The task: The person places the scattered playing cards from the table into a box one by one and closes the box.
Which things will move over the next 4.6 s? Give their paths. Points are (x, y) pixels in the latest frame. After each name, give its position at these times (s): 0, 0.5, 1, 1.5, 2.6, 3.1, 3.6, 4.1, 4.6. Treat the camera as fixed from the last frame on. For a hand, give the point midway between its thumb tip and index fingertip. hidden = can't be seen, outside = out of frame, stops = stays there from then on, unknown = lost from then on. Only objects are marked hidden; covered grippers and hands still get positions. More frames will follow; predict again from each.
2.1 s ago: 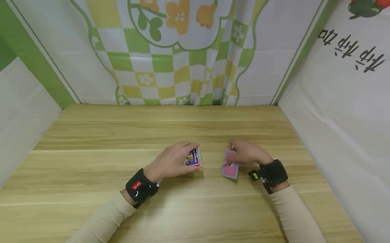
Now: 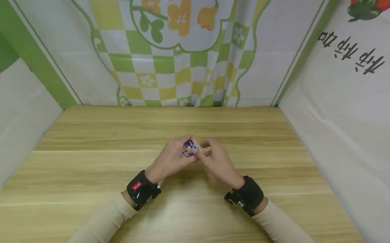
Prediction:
purple playing card box: (190, 148) (196, 125) (193, 128) (194, 138) (184, 132) (182, 133) (183, 136) (193, 139) (200, 138)
left hand: (191, 146) (184, 117) (180, 118) (187, 121) (191, 131) (191, 131) (192, 133) (198, 139) (200, 128)
right hand: (189, 149) (205, 118) (205, 118) (204, 122) (197, 125) (192, 128) (187, 134) (195, 129) (213, 118)

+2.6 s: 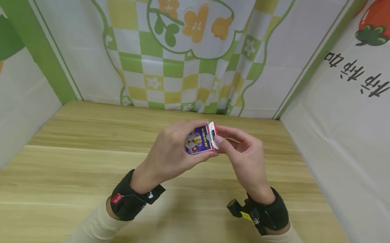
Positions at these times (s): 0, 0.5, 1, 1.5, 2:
purple playing card box: (198, 140) (197, 141) (196, 144) (203, 147) (205, 145)
left hand: (206, 140) (206, 140) (206, 142) (208, 148) (205, 135)
right hand: (211, 134) (208, 137) (201, 142) (205, 137) (225, 127)

